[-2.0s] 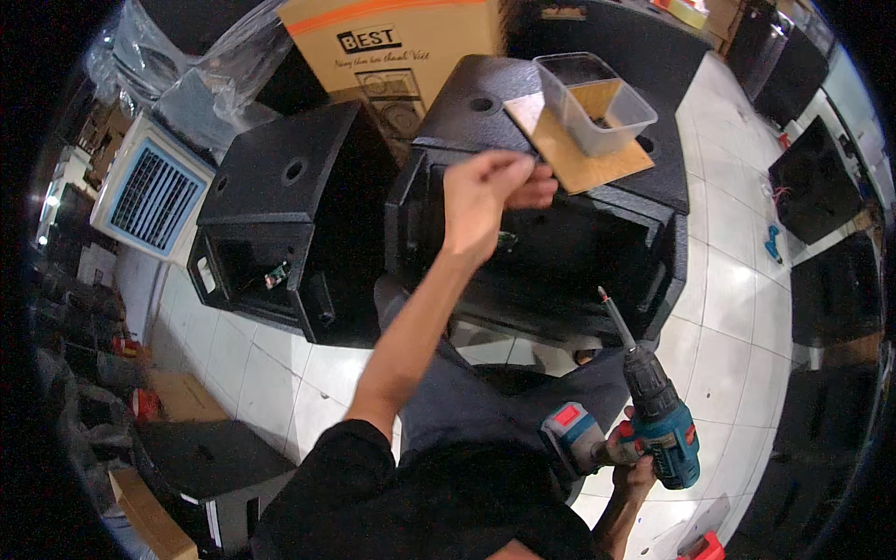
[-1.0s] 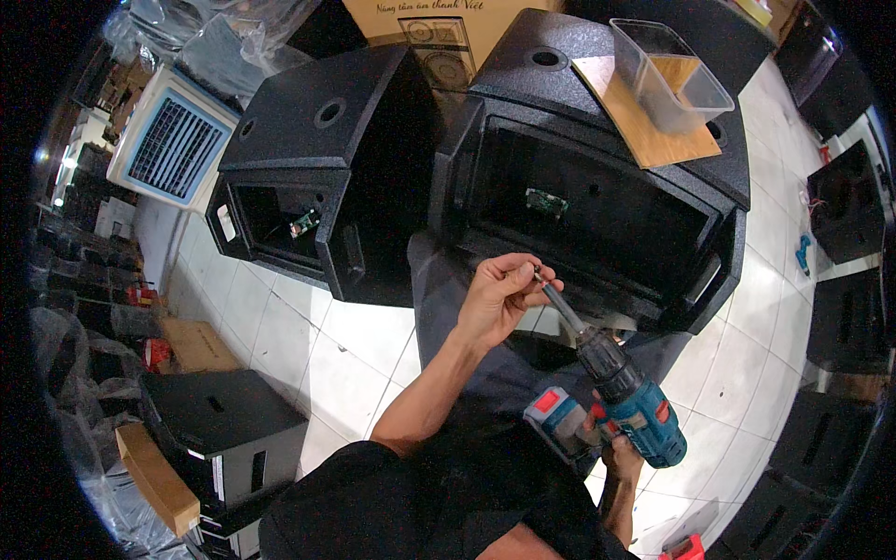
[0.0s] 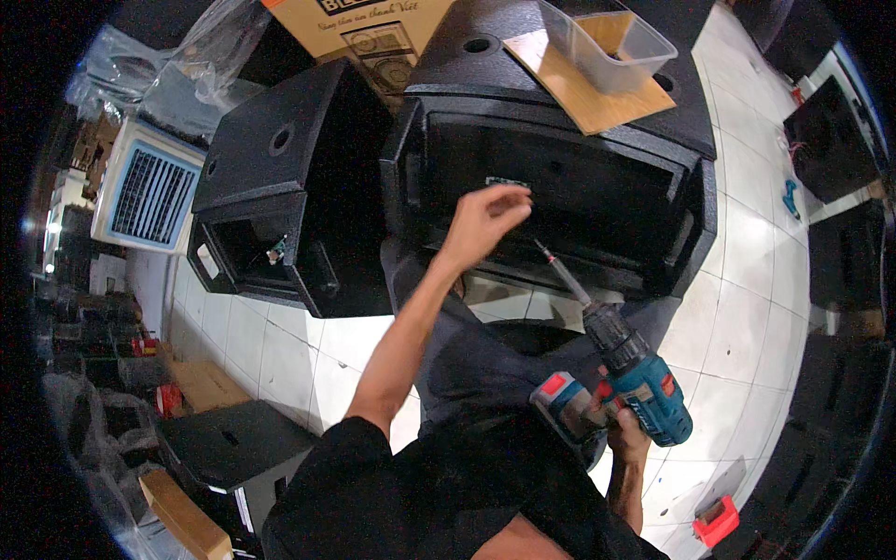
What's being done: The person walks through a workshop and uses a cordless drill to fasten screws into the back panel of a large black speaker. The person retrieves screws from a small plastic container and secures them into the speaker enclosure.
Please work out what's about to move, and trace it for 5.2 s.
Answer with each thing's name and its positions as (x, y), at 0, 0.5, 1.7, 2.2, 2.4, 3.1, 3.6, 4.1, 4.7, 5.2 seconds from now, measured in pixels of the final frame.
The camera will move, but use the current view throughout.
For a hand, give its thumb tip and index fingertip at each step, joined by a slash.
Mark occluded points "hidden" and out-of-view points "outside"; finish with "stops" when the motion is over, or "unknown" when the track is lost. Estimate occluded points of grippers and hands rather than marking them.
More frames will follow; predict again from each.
teal cordless drill: (638, 381) (669, 402) (664, 252) (659, 248) stops
small green circuit board: (508, 185) (518, 182) (613, 174) (619, 174) stops
small black screw: (539, 244) (615, 243) hidden hidden hidden hidden hidden hidden hidden hidden
left hand: (517, 213)/(519, 190) (503, 189)/(513, 171) (596, 179)/(607, 162) (601, 180)/(610, 163) (599, 185)/(609, 168) (604, 184)/(611, 169) stops
right hand: (612, 414)/(616, 379) (652, 418)/(645, 383) (649, 245)/(648, 242) (644, 236)/(644, 234) (644, 237)/(643, 237) (647, 233)/(644, 233) (650, 230)/(645, 231) (652, 230)/(647, 235) (650, 227)/(646, 232) (646, 223)/(645, 227)

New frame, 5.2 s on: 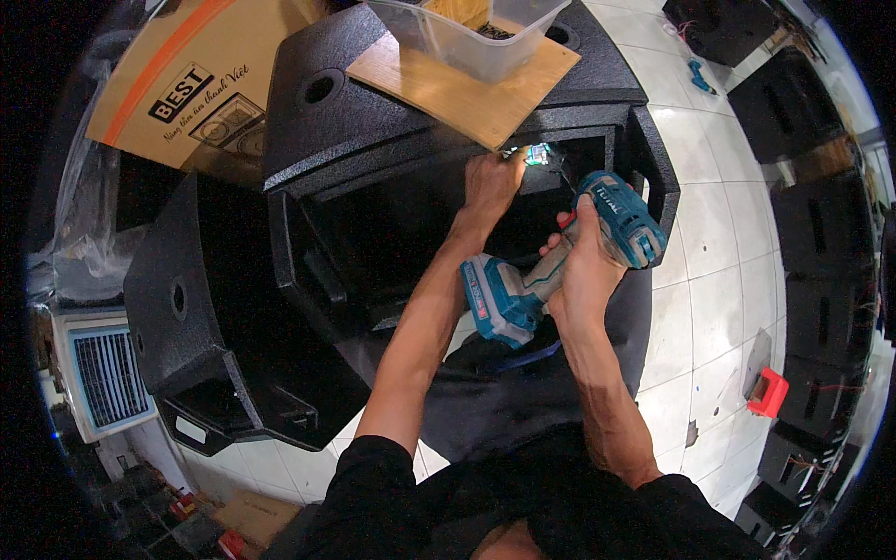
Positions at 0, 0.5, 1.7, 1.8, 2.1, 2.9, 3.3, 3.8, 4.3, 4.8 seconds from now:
teal cordless drill: (608, 216) (612, 213) (642, 303) (645, 316) (645, 342) (669, 362) (658, 360) (639, 359) (631, 347) (589, 276)
small black screw: hidden hidden hidden hidden hidden hidden (504, 182) (499, 246) (500, 243) (504, 173)
left hand: (519, 169)/(524, 149) (521, 166)/(524, 146) (506, 185)/(507, 164) (507, 189)/(503, 167) (574, 94)/(556, 73) (463, 5)/(462, 2) (498, 190)/(501, 187) (481, 242)/(504, 242) (485, 237)/(505, 240) (491, 168)/(504, 171)
right hand: (588, 202)/(586, 205) (589, 201)/(589, 202) (618, 305)/(609, 297) (620, 321)/(612, 313) (619, 361)/(613, 351) (647, 377)/(638, 366) (630, 384)/(624, 363) (609, 384)/(605, 360) (598, 370)/(602, 347) (563, 286)/(563, 275)

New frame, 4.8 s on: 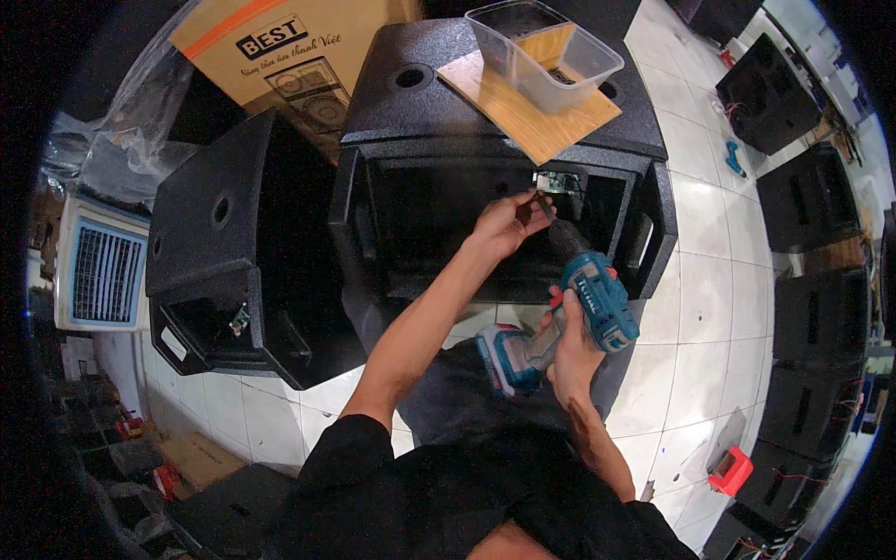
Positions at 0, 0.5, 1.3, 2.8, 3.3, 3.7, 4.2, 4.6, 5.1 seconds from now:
teal cordless drill: (591, 294) (585, 275) (580, 267) (572, 256) (573, 256) (576, 254) (574, 249) (573, 247) (579, 239)
left hand: (529, 189)/(539, 194) (532, 187)/(542, 191) (534, 187)/(543, 193) (558, 302)/(557, 234) (557, 301)/(555, 231) (557, 297)/(555, 226) (555, 287)/(551, 222) (554, 288)/(550, 222) (569, 286)/(549, 217)
right hand: (568, 297)/(569, 290) (569, 270)/(566, 267) (560, 260)/(560, 260) (546, 263)/(564, 238) (556, 260)/(566, 236) (557, 255)/(570, 234) (549, 245)/(573, 226) (545, 243)/(566, 227) (550, 238)/(571, 220)

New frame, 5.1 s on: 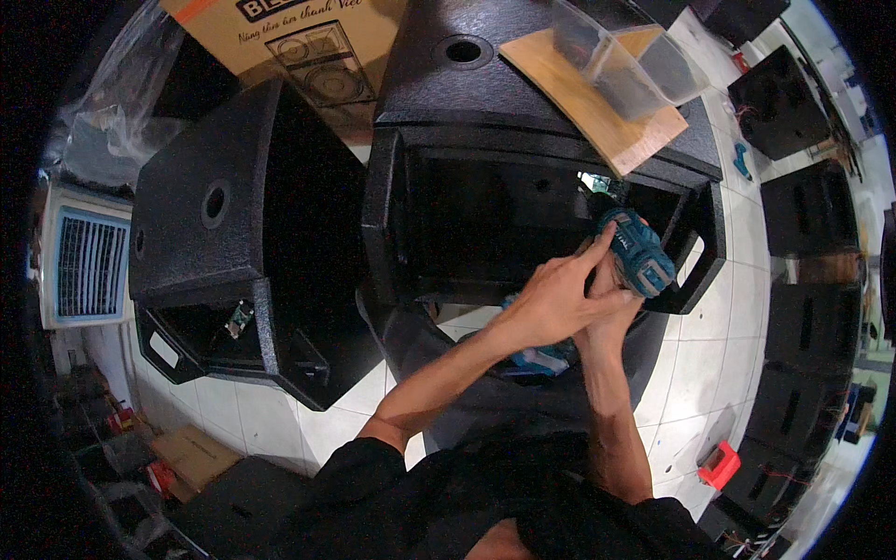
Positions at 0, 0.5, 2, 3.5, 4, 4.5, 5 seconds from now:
teal cordless drill: (633, 251) (617, 249) (623, 244) (628, 384) (621, 384) (626, 385) (638, 387)
left hand: (625, 301)/(603, 223) (624, 309)/(581, 234) (636, 290)/(591, 226) (567, 185)/(569, 161) (591, 213)/(614, 182) (585, 197)/(572, 198) (575, 197)/(566, 196)
right hand: (602, 247)/(622, 228) (605, 277)/(612, 245) (612, 266)/(613, 249) (619, 397)/(628, 377) (610, 401)/(615, 397) (613, 399)/(616, 397) (620, 401)/(625, 394)

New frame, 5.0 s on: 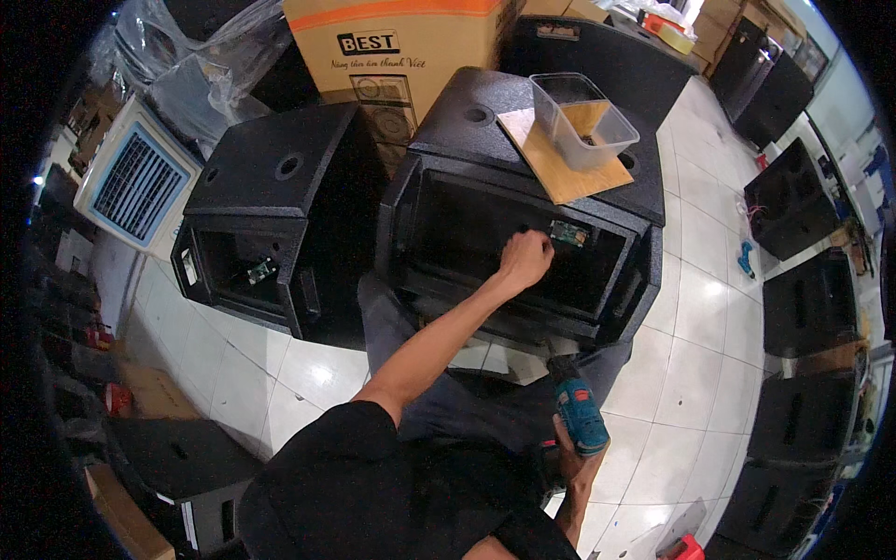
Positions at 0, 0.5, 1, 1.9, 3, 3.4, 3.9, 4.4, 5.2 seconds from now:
teal cordless drill: (578, 412) (575, 407) (557, 412) (452, 452) (344, 490) (348, 491) (350, 492) (315, 479) (305, 477)
clear plastic screw container: (582, 120) (592, 121) (545, 105) (244, 147) (248, 154) (221, 166) stops
small plywood board: (566, 158) (577, 150) (530, 147) (252, 175) (254, 178) (232, 192) stops
left hand: (549, 243)/(542, 243) (590, 111)/(582, 100) (515, 95)/(503, 79) (243, 137)/(243, 127) (274, 150)/(278, 143) (257, 149)/(260, 146) (225, 274)/(240, 271) (222, 349)/(235, 338) (210, 360)/(217, 351)
right hand: (558, 419)/(566, 417) (555, 419)/(561, 404) (540, 425)/(543, 411) (440, 460)/(445, 454) (326, 492)/(337, 497) (330, 491)/(341, 495) (326, 487)/(339, 485) (293, 477)/(302, 463) (288, 477)/(289, 463)

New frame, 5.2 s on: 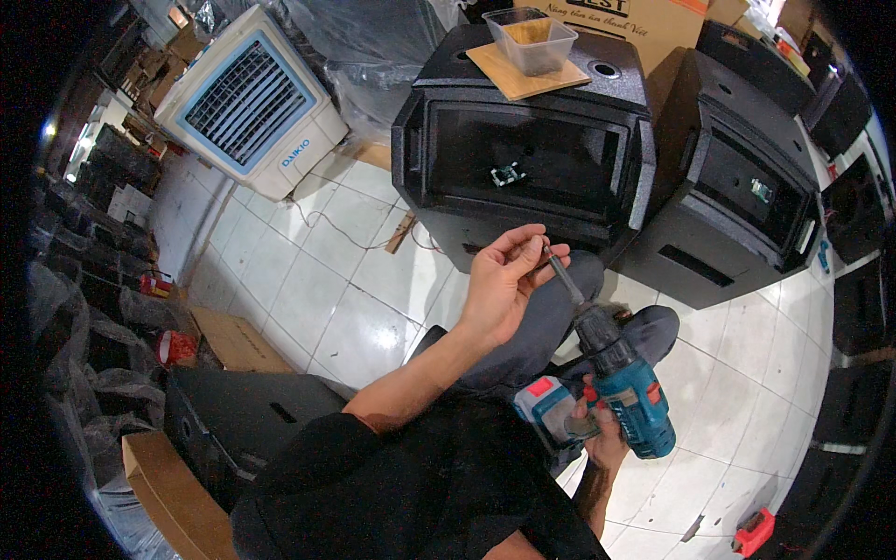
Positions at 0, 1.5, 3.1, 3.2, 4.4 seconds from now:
teal cordless drill: (627, 395) (615, 373) (609, 317) (608, 317) (635, 339)
small green circuit board: (508, 174) (508, 174) (508, 174) (508, 174) (526, 168)
small black screw: (546, 248) (475, 271) (486, 171) (490, 173) (593, 209)
left hand: (534, 240)/(543, 230) (455, 267)/(478, 264) (472, 168)/(492, 172) (477, 168)/(497, 173) (530, 179)/(515, 164)
right hand: (593, 405)/(596, 385) (611, 402)/(579, 369) (575, 330)/(575, 316) (577, 329)/(575, 315) (614, 339)/(612, 330)

